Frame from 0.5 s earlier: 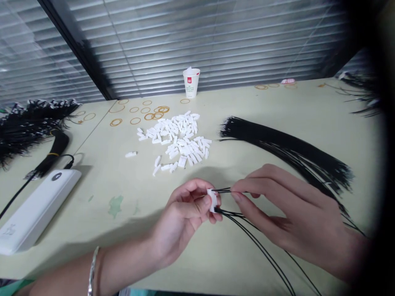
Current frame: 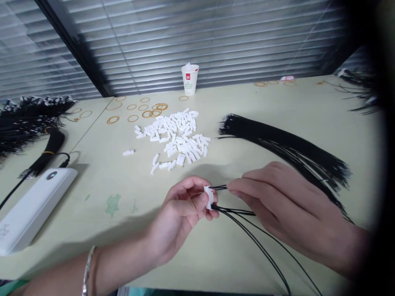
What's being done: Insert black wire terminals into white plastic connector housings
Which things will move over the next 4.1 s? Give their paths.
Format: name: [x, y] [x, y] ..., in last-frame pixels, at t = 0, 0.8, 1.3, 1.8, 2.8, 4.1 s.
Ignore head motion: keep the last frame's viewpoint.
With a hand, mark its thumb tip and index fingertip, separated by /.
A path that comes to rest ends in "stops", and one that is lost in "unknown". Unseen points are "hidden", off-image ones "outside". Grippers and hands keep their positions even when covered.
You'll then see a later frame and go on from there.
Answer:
black wire with metal terminal: [226, 187] [232, 188] [226, 194] [235, 183] [241, 182] [231, 182]
black wire with metal terminal: hidden hidden hidden hidden [290, 110] [230, 190]
left hand: [210, 194]/[210, 193] [213, 198]/[209, 196] [216, 200]/[211, 198] [213, 195]/[209, 196] stops
right hand: [242, 196]/[232, 192] [255, 208]/[232, 200] [247, 205]/[228, 199] [237, 168]/[229, 174] [282, 113]/[272, 109] [233, 193]/[232, 198]

